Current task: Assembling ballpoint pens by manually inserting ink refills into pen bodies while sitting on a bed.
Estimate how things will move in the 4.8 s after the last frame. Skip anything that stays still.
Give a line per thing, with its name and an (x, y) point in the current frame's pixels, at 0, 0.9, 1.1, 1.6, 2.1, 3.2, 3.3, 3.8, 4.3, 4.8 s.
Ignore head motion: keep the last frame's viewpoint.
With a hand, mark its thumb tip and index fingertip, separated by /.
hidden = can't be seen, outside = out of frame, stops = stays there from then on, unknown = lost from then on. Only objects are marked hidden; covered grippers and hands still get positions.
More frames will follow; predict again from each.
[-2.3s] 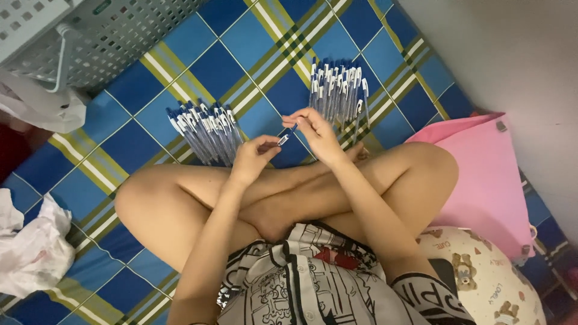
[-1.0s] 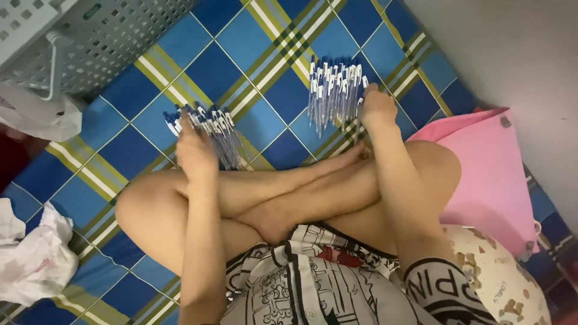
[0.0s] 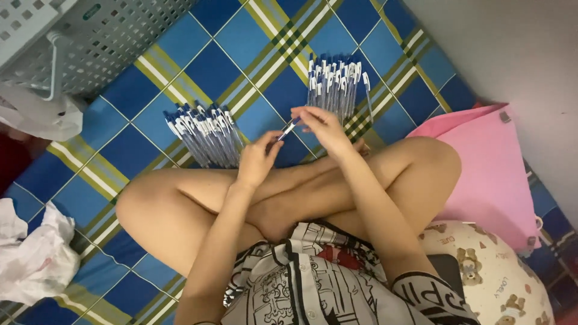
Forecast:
blue and white ballpoint pen: (281, 136) (277, 135) (279, 133) (263, 125) (257, 136) (267, 140) (268, 140) (279, 143) (277, 146) (275, 147)
left hand: (283, 142)/(284, 134) (276, 135)/(281, 132) (277, 129)/(280, 131) (255, 126)/(259, 126) (260, 139)/(261, 134) (269, 145)/(268, 139) (269, 145)/(268, 139) (282, 150)/(282, 142) (276, 150)/(277, 144) (276, 152)/(277, 145)
right hand: (301, 110)/(294, 110) (313, 115)/(306, 115) (291, 120)/(287, 132) (291, 130)/(291, 124) (326, 93)/(320, 104) (307, 107)/(300, 115) (317, 107)/(304, 112) (294, 116)/(285, 118) (294, 121)/(307, 144) (289, 129)/(303, 151)

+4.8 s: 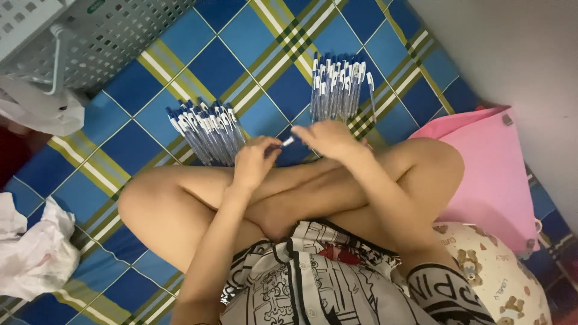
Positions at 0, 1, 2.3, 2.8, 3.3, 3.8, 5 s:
blue and white ballpoint pen: (372, 96) (283, 142) (280, 134) (272, 125) (255, 134) (261, 136) (276, 146)
left hand: (279, 151)/(280, 144) (286, 140)/(280, 134) (278, 131)/(284, 130) (269, 123)/(276, 122) (258, 136)/(259, 126) (265, 140)/(265, 129) (280, 152)/(282, 141)
right hand: (293, 128)/(306, 150) (283, 156)/(285, 134) (284, 116)/(283, 140) (295, 129)/(291, 126) (316, 106)/(316, 114) (311, 108)/(310, 118) (302, 117)/(293, 113)

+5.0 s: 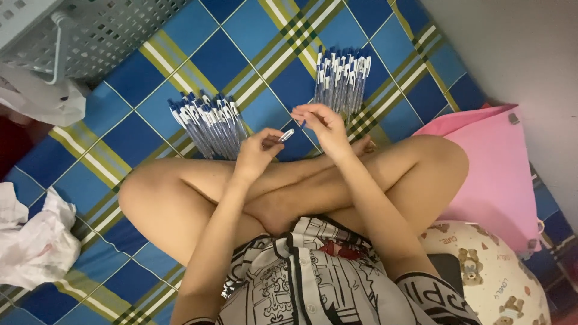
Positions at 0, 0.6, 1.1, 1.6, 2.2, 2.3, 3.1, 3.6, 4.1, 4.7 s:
blue and white ballpoint pen: (278, 141) (276, 138) (239, 127) hidden hidden hidden hidden hidden hidden hidden
blue and white ballpoint pen: hidden hidden hidden (310, 97) (282, 135) (281, 134) (271, 131) (269, 127) (252, 132) (260, 131)
left hand: (282, 147)/(284, 136) (280, 143)/(281, 133) (243, 128)/(235, 111) (266, 123)/(256, 117) (282, 135)/(288, 128) (283, 135)/(288, 124) (277, 135)/(277, 126) (269, 126)/(273, 127) (257, 134)/(258, 124) (269, 134)/(265, 121)
right hand: (305, 112)/(297, 107) (295, 123)/(293, 120) (321, 101)/(327, 100) (309, 123)/(312, 115) (288, 123)/(291, 121) (289, 120)/(291, 121) (297, 122)/(291, 122) (293, 123)/(287, 123) (309, 109)/(305, 113) (315, 104)/(311, 114)

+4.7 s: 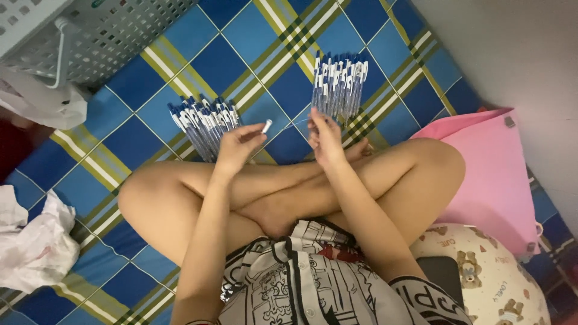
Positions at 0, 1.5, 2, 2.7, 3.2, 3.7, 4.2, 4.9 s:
blue and white ballpoint pen: (259, 135) (274, 144) (271, 144) (235, 129) hidden hidden hidden hidden
blue and white ballpoint pen: hidden hidden hidden (315, 102) (271, 134) (277, 135) (271, 132) (271, 122)
left hand: (268, 137)/(264, 124) (282, 149)/(281, 138) (276, 147)/(279, 139) (244, 127)/(223, 106) (275, 134)/(269, 128) (279, 138)/(279, 133) (275, 136)/(272, 131) (265, 119)/(266, 122)
right hand: (313, 107)/(310, 117) (299, 118)/(296, 116) (287, 134)/(290, 134) (318, 121)/(322, 127) (273, 146)/(276, 143) (303, 109)/(296, 107) (319, 108)/(312, 106) (296, 114)/(289, 120)

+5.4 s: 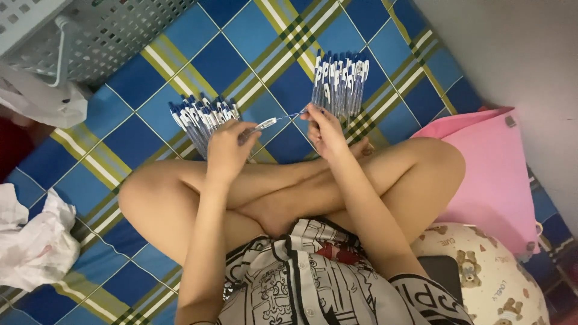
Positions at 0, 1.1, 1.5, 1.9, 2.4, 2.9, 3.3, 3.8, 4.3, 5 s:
blue and white ballpoint pen: (256, 128) (254, 127) (260, 129) (262, 135) (267, 137) (270, 136) (260, 131) (246, 129) hidden hidden
blue and white ballpoint pen: (328, 102) (328, 102) (328, 102) (328, 102) (328, 102) (328, 102) (328, 102) (338, 112) (302, 93) (285, 78)
left hand: (260, 133)/(258, 129) (256, 130)/(255, 126) (262, 134)/(261, 129) (265, 138)/(264, 134) (268, 140)/(267, 136) (272, 141)/(272, 135) (264, 135)/(263, 124) (251, 127)/(231, 110) (305, 118)/(299, 94) (287, 95)/(285, 92)
right hand: (310, 105)/(307, 110) (322, 101)/(317, 112) (316, 102)/(308, 111) (298, 112)/(296, 114) (302, 114)/(296, 114) (287, 125)/(282, 120) (287, 116)/(296, 112) (338, 99)/(342, 98) (312, 100)/(310, 94) (331, 59)/(317, 63)

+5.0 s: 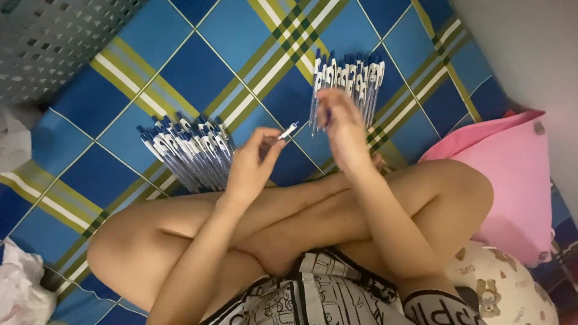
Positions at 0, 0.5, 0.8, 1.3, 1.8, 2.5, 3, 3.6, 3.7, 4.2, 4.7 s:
blue and white ballpoint pen: (279, 139) (259, 131) (242, 128) (249, 151) (255, 144) (268, 152) (262, 152) (227, 160) (227, 160) hidden hidden
blue and white ballpoint pen: hidden hidden hidden hidden hidden hidden hidden hidden hidden (324, 109) (252, 151)
blue and white ballpoint pen: hidden hidden hidden hidden hidden hidden (312, 94) (312, 94) (312, 94) (307, 98) (293, 106)
left hand: (282, 143)/(279, 137) (254, 131)/(262, 127) (239, 129)/(242, 129) (241, 138)/(255, 138) (264, 146)/(263, 135) (274, 155)/(273, 144) (270, 152)/(272, 142) (224, 157)/(206, 129) (227, 161)/(203, 132) (254, 150)/(234, 125) (266, 143)/(263, 138)
right hand: (334, 96)/(316, 99) (284, 120)/(274, 125) (293, 116)/(290, 114) (321, 95)/(312, 105) (333, 98)/(322, 106) (299, 117)/(290, 115) (287, 131)/(289, 141) (309, 124)/(322, 125) (309, 125)/(322, 127) (309, 131)/(317, 133) (262, 177)/(263, 165)

